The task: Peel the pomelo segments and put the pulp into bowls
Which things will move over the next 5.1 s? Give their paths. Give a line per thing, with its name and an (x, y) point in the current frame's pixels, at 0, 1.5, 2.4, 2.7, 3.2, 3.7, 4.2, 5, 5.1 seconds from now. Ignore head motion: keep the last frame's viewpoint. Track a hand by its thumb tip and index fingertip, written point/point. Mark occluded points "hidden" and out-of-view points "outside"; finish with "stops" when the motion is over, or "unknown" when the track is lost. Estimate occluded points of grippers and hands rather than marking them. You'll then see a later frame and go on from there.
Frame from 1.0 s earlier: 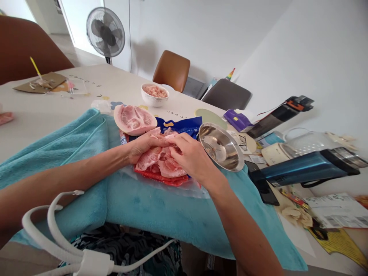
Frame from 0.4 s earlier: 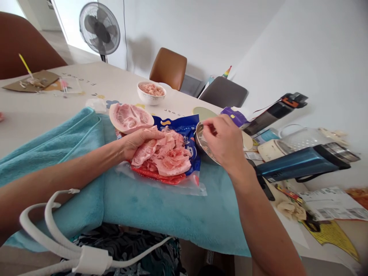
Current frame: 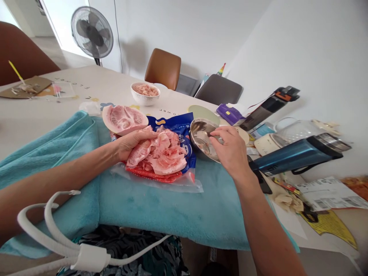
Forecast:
left hand: (159, 136)/(156, 137) (160, 138)/(162, 137) (160, 136)/(159, 136) (153, 127)/(153, 130) (157, 137)/(154, 140) (157, 138)/(157, 140) (165, 144)/(162, 142) (162, 142)/(158, 146) (163, 144)/(164, 141)
right hand: (213, 136)/(208, 137) (180, 151)/(177, 148) (178, 144)/(177, 145) (185, 139)/(181, 140) (215, 130)/(210, 135) (201, 124)/(203, 116) (167, 142)/(166, 147) (169, 153)/(171, 156) (170, 151)/(170, 155)

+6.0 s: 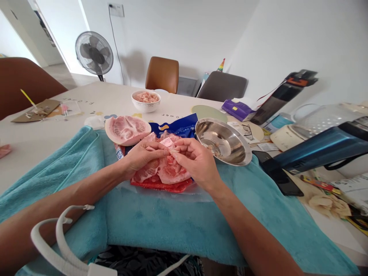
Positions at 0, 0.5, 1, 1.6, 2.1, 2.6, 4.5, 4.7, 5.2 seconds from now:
pink pomelo segment: (147, 170) (148, 171) (147, 171) (148, 170) (147, 170) (149, 165) (160, 160) (158, 157) (161, 154)
left hand: (171, 153)/(168, 154) (172, 155)/(169, 156) (166, 159)/(165, 158) (172, 155)/(166, 155) (171, 153)/(167, 152) (163, 136)/(166, 144) unknown
right hand: (173, 153)/(173, 146) (175, 153)/(169, 155) (170, 160)/(171, 161) (171, 152)/(172, 154) (173, 154)/(171, 154) (221, 131)/(217, 127) (168, 152)/(173, 160) (168, 154)/(175, 161) (187, 140)/(187, 155)

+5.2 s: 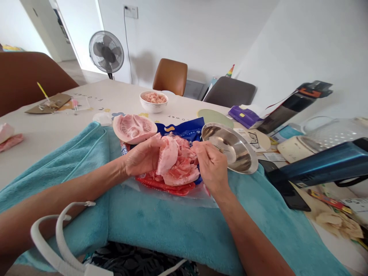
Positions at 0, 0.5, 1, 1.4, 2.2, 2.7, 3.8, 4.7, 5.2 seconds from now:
pink pomelo segment: (167, 156) (170, 154) (170, 149) (172, 152) (171, 157) (171, 153) (167, 145) (166, 152) (163, 146)
left hand: (168, 141)/(173, 145) (175, 163)/(177, 160) (167, 151)/(177, 141) (166, 148)/(177, 141) (176, 164)/(182, 154) (169, 157)/(179, 136) (170, 141)/(174, 137) (171, 152)/(176, 146) (169, 147)/(171, 142)
right hand: (194, 144)/(192, 158) (188, 149)/(184, 145) (181, 158)/(178, 151) (179, 160)/(177, 161) (186, 162)/(185, 165) (183, 155)/(181, 151) (176, 155)/(176, 148) (195, 145)/(192, 149) (222, 135)/(217, 136)

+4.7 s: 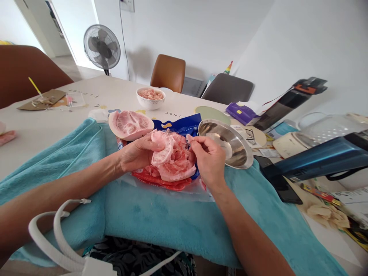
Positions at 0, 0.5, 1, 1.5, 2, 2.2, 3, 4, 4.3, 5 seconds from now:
pink pomelo segment: (162, 147) (159, 141) (155, 135) (165, 142) (169, 145) (168, 146) (168, 147) (163, 142) stops
left hand: (167, 147)/(172, 142) (165, 143)/(167, 138) (160, 135)/(164, 131) (171, 151)/(173, 131) (173, 158)/(178, 134) (172, 154)/(176, 134) (175, 158)/(176, 144) (168, 145)/(168, 130) (168, 146)/(168, 130) (171, 150)/(171, 135)
right hand: (191, 141)/(189, 144) (218, 130)/(213, 131) (199, 139)/(195, 140) (174, 150)/(175, 149) (181, 153)/(182, 157) (185, 148)/(180, 151) (180, 154)/(182, 155) (187, 149)/(182, 150) (185, 152)/(176, 147) (177, 151)/(174, 153)

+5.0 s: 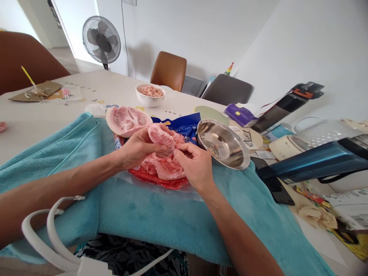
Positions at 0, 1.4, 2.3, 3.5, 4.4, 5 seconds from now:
pink pomelo segment: (162, 139) (159, 138) (157, 136) (155, 134) (163, 140) (161, 143)
left hand: (169, 148)/(170, 133) (159, 138)/(167, 128) (168, 147)/(168, 131) (155, 137)/(162, 126) (170, 149)/(179, 135) (165, 151)/(173, 136)
right hand: (175, 150)/(171, 151) (188, 144)/(184, 153) (170, 151)/(166, 152) (172, 158)/(172, 164) (178, 147)/(176, 150) (178, 145)/(175, 144)

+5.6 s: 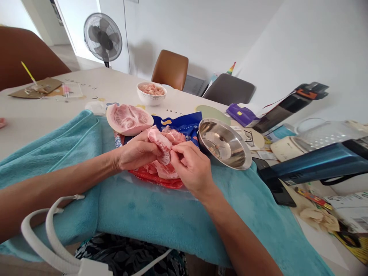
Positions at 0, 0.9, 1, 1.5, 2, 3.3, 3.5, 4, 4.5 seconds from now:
left hand: (163, 156)/(173, 145) (174, 157)/(175, 149) (173, 157)/(175, 148) (173, 153)/(175, 146) (167, 159)/(167, 152) (168, 159)/(171, 148) (170, 160)/(174, 147) (174, 164)/(174, 147) (170, 167)/(172, 148)
right hand: (175, 150)/(167, 155) (172, 151)/(173, 157) (172, 152)/(173, 157) (166, 152)/(171, 157) (174, 151)/(180, 155) (171, 151)/(169, 155) (175, 150)/(168, 155) (176, 154)/(174, 158) (177, 152)/(175, 155)

